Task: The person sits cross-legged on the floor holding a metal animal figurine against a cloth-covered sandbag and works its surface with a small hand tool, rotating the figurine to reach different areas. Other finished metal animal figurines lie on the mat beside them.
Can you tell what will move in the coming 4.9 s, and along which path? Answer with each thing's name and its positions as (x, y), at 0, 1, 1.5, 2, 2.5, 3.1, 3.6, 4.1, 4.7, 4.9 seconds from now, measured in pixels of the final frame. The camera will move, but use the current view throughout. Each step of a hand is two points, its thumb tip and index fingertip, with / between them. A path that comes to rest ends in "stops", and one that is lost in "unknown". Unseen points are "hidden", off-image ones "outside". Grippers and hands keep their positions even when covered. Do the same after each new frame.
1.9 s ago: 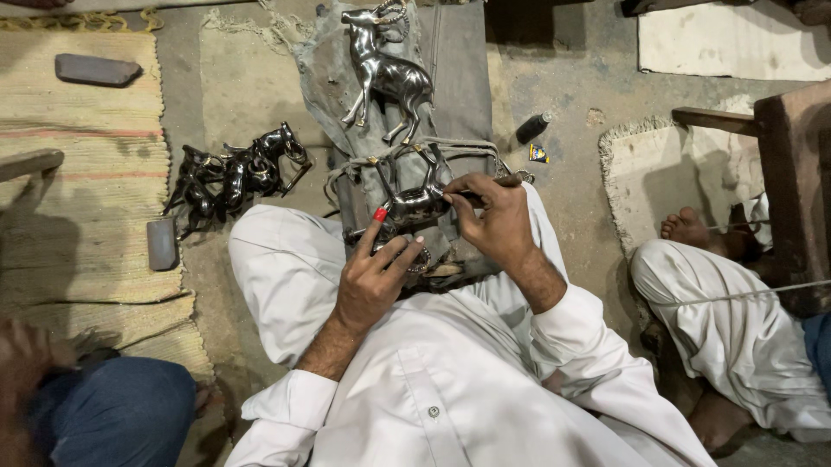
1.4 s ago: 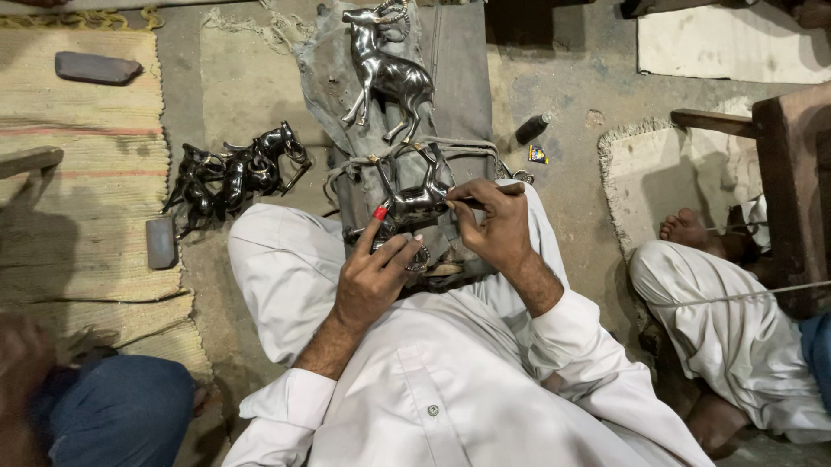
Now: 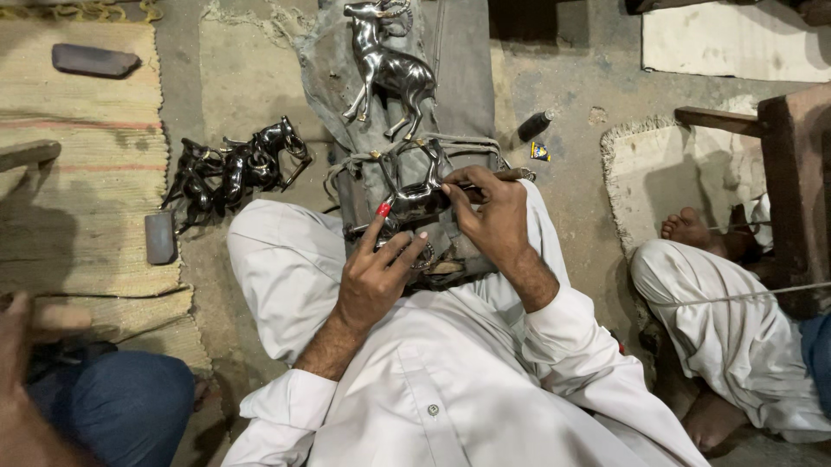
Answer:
slim metal hand tool: (491, 180) (491, 198) (468, 196) (470, 202) (468, 190) (472, 197) (454, 188) stops
right hand: (447, 186)/(451, 179) (457, 210)/(453, 204) (432, 198)/(435, 191) (436, 209)/(435, 201) (438, 194)/(441, 187) (440, 208)/(439, 200) (424, 202)/(423, 193) (420, 197)/(418, 188) (438, 211)/(424, 198) (423, 201)/(420, 191)

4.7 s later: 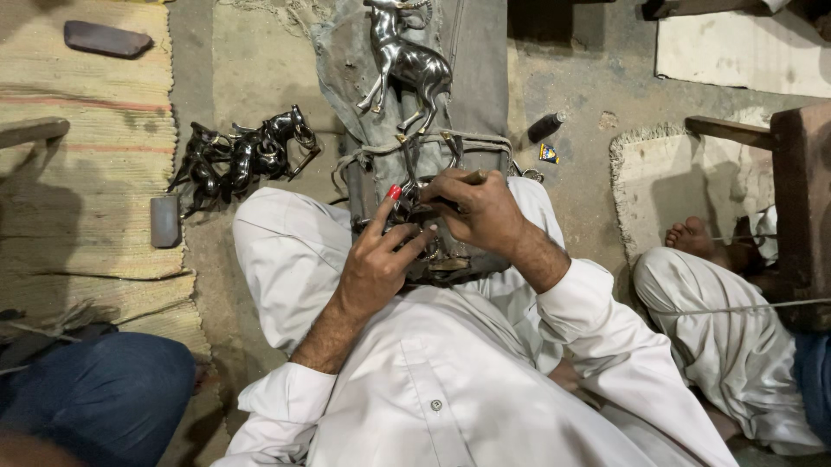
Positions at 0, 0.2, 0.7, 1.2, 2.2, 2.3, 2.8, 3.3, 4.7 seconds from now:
shiny metal antelope figurine: (410, 202) (412, 201) (411, 200) (420, 203) (423, 198) (426, 195) (433, 196) (433, 195) (416, 219)
slim metal hand tool: (457, 184) (458, 181) (456, 184) (472, 186) (473, 193) (465, 205) (451, 223) (451, 221) (481, 249)
left hand: (402, 245)/(431, 229) (405, 244)/(433, 229) (405, 247)/(433, 228) (412, 248)/(435, 231) (422, 261)/(426, 228) (428, 262)/(413, 219) (444, 259)/(405, 223) (442, 259)/(404, 223) (418, 271)/(365, 216)
right hand: (439, 209)/(426, 195) (425, 198)/(423, 188) (433, 205)/(424, 194) (437, 188)/(441, 180) (441, 193)/(443, 186) (444, 201)/(446, 195) (438, 218)/(439, 210) (435, 219)/(435, 215) (451, 269)/(447, 282)

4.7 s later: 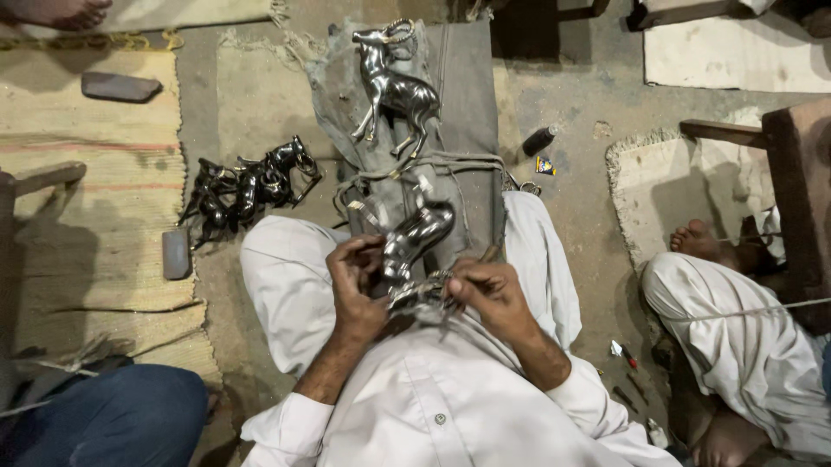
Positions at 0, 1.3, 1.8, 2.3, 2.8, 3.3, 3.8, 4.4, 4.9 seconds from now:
shiny metal antelope figurine: (415, 237) (418, 215) stops
slim metal hand tool: (480, 263) (504, 215) (485, 188) (490, 182) (494, 192) (491, 185) (492, 195) (515, 212) (511, 210)
left hand: (420, 288)/(366, 237) (421, 242)/(409, 201) (431, 243)/(419, 201) stops
right hand: (452, 285)/(449, 297) (464, 215)/(470, 203) (454, 200)/(452, 191) (458, 198)/(455, 193) (468, 211)/(463, 207) (453, 196)/(453, 187) (464, 212)/(460, 206) (476, 210)/(479, 203) (470, 205)/(474, 198)

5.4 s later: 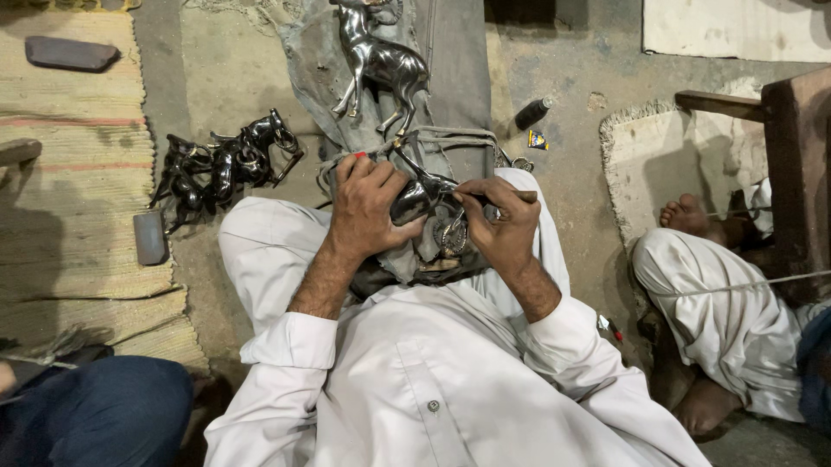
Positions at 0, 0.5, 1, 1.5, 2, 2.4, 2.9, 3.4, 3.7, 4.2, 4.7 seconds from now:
slim metal hand tool: (500, 196) (496, 199) (502, 195) (504, 183) (487, 150) (481, 153) (485, 155) (487, 151) (487, 155) (489, 163) (457, 193)
right hand: (462, 193)/(462, 187) (461, 200)/(461, 192) (462, 191)/(466, 185) (463, 189)/(465, 182) (455, 181)/(457, 173) (461, 190)/(458, 180) (482, 191)/(467, 187) (447, 175)/(449, 170) (453, 183)/(453, 176) (447, 182)/(448, 174) (420, 201)/(424, 194)

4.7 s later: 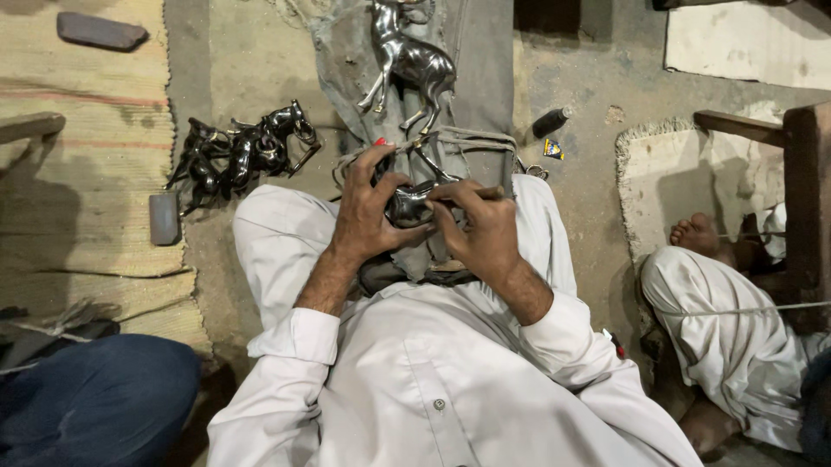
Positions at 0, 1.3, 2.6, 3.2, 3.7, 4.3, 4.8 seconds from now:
shiny metal antelope figurine: (412, 204) (419, 201) (420, 204) (407, 231) (215, 160) (220, 154) (213, 150)
shiny metal antelope figurine: (417, 61) (417, 61) (417, 61) (417, 61) (417, 61) (426, 51) (411, 124)
slim metal hand tool: (470, 196) (482, 199) (485, 204) (551, 207) (500, 221) hidden hidden
left hand: (430, 225)/(405, 182) (441, 223)/(414, 177) (440, 225)/(414, 184) (421, 251)/(390, 213) (235, 138)/(195, 155) (258, 168)/(220, 153) (383, 134)/(389, 108)
right hand: (432, 202)/(436, 195) (447, 211)/(447, 205) (457, 218)/(452, 213) (524, 205)/(529, 202) (479, 224)/(476, 210) (414, 74)/(436, 62) (428, 131)/(423, 137)

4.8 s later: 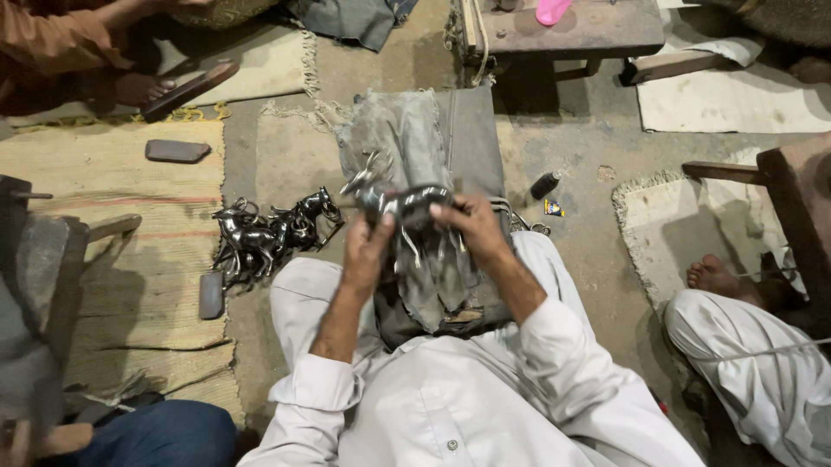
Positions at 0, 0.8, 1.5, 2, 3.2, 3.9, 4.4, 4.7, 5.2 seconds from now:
shiny metal antelope figurine: (408, 204) (404, 245) (422, 248) (421, 248) (421, 245) (418, 240) (432, 239) stops
slim metal hand tool: hidden (525, 252) (504, 243) (504, 242) (515, 235) (509, 274) (516, 267) (511, 224) (494, 207)
left hand: (392, 213)/(396, 192) (435, 271)/(440, 236) (437, 277)/(422, 223) (439, 281)/(424, 224) (436, 274)/(420, 222) (403, 268)/(421, 231) (440, 258)/(426, 223) (438, 261)/(424, 227) (435, 264)/(421, 233)
right hand: (430, 208)/(427, 213) (507, 246)/(508, 239) (473, 247)/(473, 240) (477, 252)/(475, 244) (483, 245)/(484, 241) (478, 264)/(480, 259) (488, 254)/(492, 249) (479, 217)/(481, 212) (463, 199)/(464, 198)

